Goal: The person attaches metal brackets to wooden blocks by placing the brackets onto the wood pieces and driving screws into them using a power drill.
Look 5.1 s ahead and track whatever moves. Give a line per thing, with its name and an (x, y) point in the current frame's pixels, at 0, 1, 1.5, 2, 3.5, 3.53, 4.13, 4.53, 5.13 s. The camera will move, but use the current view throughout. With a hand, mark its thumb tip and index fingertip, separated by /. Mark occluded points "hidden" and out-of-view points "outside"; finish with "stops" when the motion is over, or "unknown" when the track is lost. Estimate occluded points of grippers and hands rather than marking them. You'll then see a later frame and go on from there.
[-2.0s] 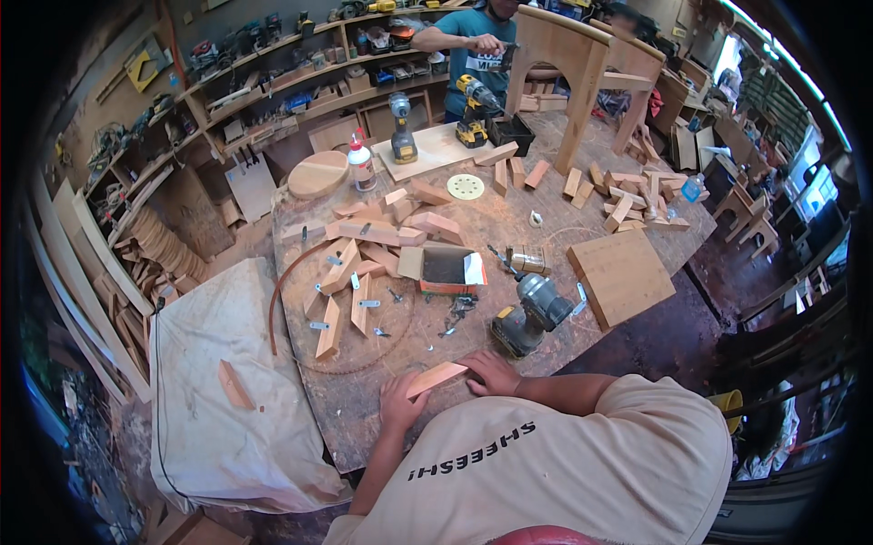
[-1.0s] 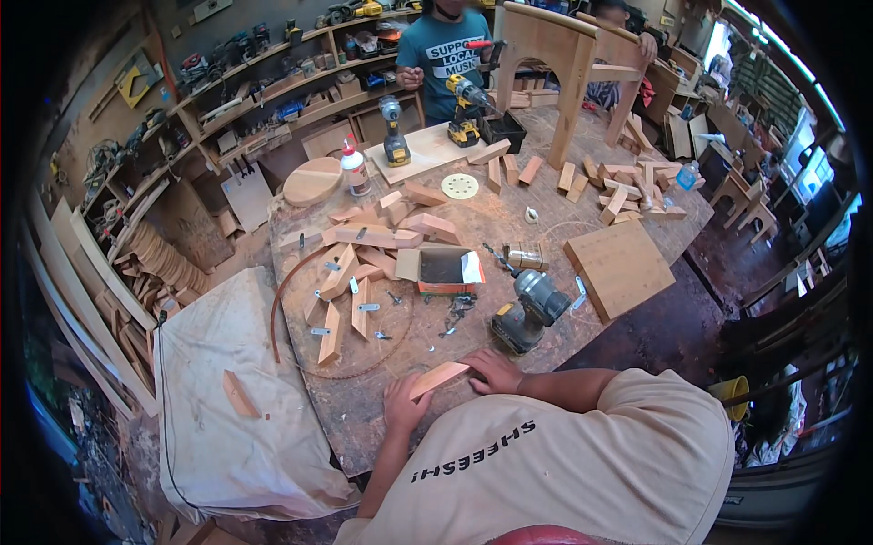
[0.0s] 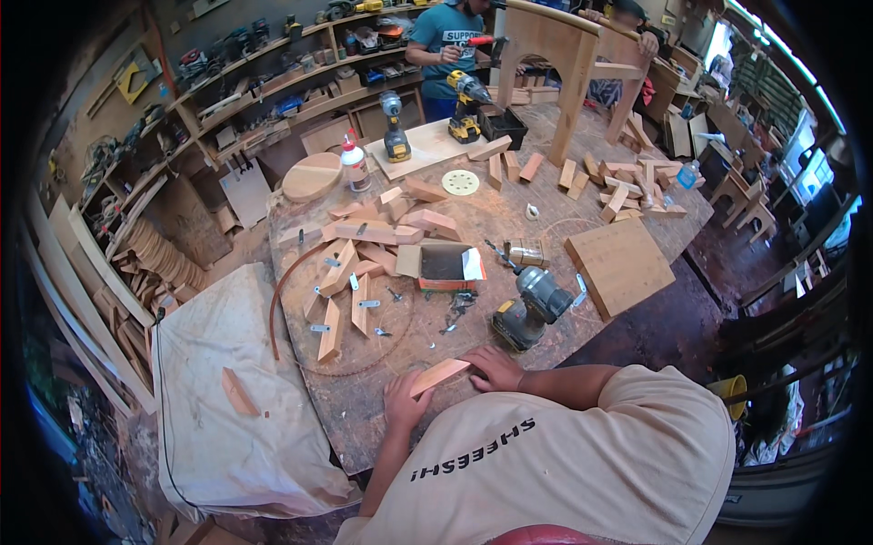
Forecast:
angle-cut wooden block: (439, 375) (440, 370) (438, 358) (417, 352) (421, 350) (421, 349) (417, 350) (418, 345) (434, 369)
right hand: (475, 376)/(462, 355) (471, 380)/(464, 359) (469, 378)/(460, 356) (470, 377)/(459, 355) (470, 378)/(461, 360) (470, 378)/(461, 360) (471, 376)/(462, 358) (484, 383)/(472, 362) (556, 325)/(551, 318)

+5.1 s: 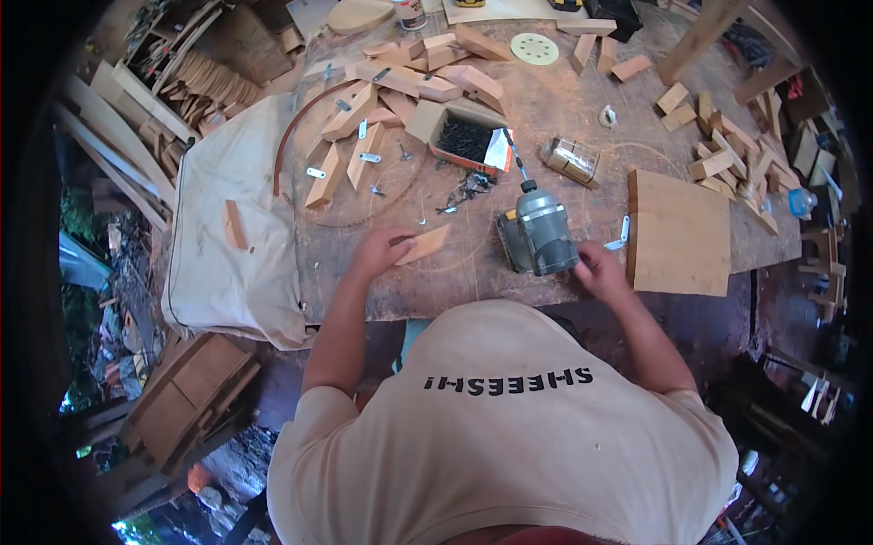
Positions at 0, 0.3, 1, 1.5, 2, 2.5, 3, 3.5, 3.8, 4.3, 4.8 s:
angle-cut wooden block: (423, 245) (424, 244) (427, 242) (438, 233) stops
flat metal bracket: (614, 245) (614, 245) (625, 236) (490, 268) (367, 283) (365, 263) (376, 266) (399, 266) (404, 264) (402, 267) (401, 260)
left hand: (411, 241)/(412, 230) (410, 238)/(410, 231) (413, 237)/(408, 233) (456, 248)/(468, 218) (379, 265)/(393, 264) (373, 236)/(388, 241) (376, 250)/(394, 237) (401, 250)/(416, 242) (404, 248)/(418, 242) (409, 252)/(413, 252) (397, 243)/(409, 243)
right hand: (572, 260)/(571, 249) (620, 250)/(621, 229) (621, 238)/(621, 237) (505, 274)/(515, 265) (403, 276)/(393, 283) (398, 251)/(386, 265) (397, 262)/(397, 272) (415, 269)/(420, 278) (416, 269)/(424, 277) (412, 273)/(422, 281) (413, 266)/(421, 273)

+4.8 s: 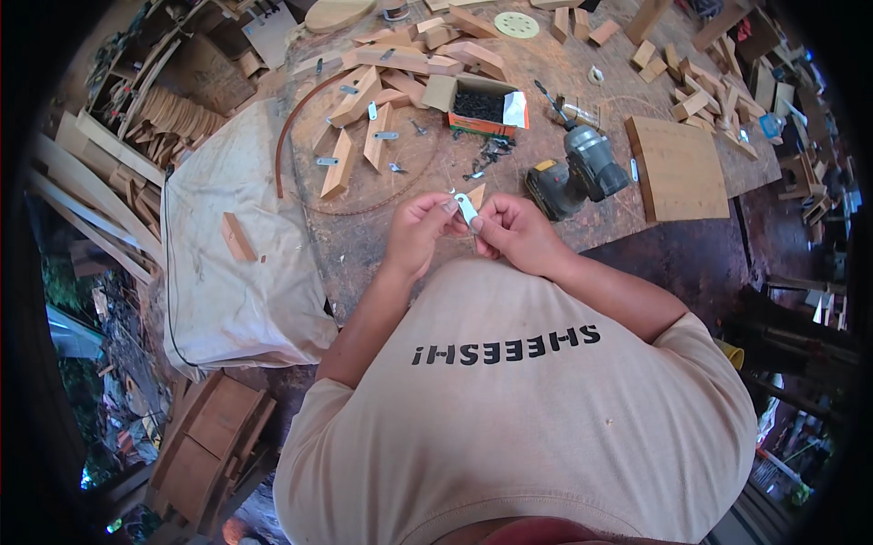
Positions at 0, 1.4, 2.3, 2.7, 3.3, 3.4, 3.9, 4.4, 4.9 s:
flat metal bracket: (467, 208) (465, 219) (462, 212) (469, 209) (471, 221) (465, 217) (450, 206) (425, 190) (447, 197)
thin dark protective film: hidden hidden hidden hidden hidden (470, 226) (464, 219) (491, 204) (523, 241)
left hand: (449, 200)/(460, 199) (458, 204)/(456, 204) (455, 211)/(458, 192) (462, 216)/(463, 196) (458, 217)/(464, 207) (455, 212)/(460, 207) (436, 197)/(438, 199) (411, 183)/(414, 184) (440, 195)/(439, 189)
right hand: (473, 218)/(480, 226) (467, 228)/(482, 236) (475, 210)/(472, 200) (475, 209)/(470, 205) (474, 217)/(477, 216) (475, 219)/(478, 217) (473, 225)/(477, 223) (501, 204)/(503, 205) (524, 237)/(526, 233)

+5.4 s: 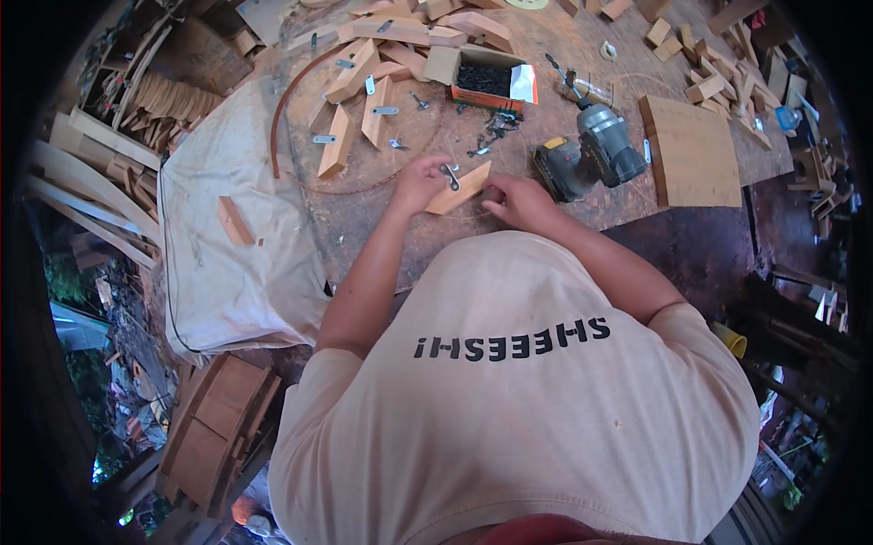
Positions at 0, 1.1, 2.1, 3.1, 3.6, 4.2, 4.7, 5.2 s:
gray cordless drill: (599, 150) (599, 150) (587, 155) (591, 155) (593, 149) (592, 150) (592, 166) (508, 158)
black screw: hidden hidden hidden (502, 76) (509, 79) (511, 75) (483, 140) (458, 181)
left hand: (445, 180)/(450, 159) (448, 175)/(440, 146) (483, 79)/(476, 78) (488, 66)/(488, 63) (488, 59)/(483, 54) (496, 48)/(491, 45) (466, 139)/(467, 134) (447, 187)/(461, 173)
right hand: (488, 205)/(489, 191) (500, 215)/(499, 200) (562, 190)/(552, 152) (560, 182)/(554, 147) (560, 172)/(555, 143) (559, 172)/(556, 141) (581, 200)/(569, 171) (534, 185)/(532, 165)

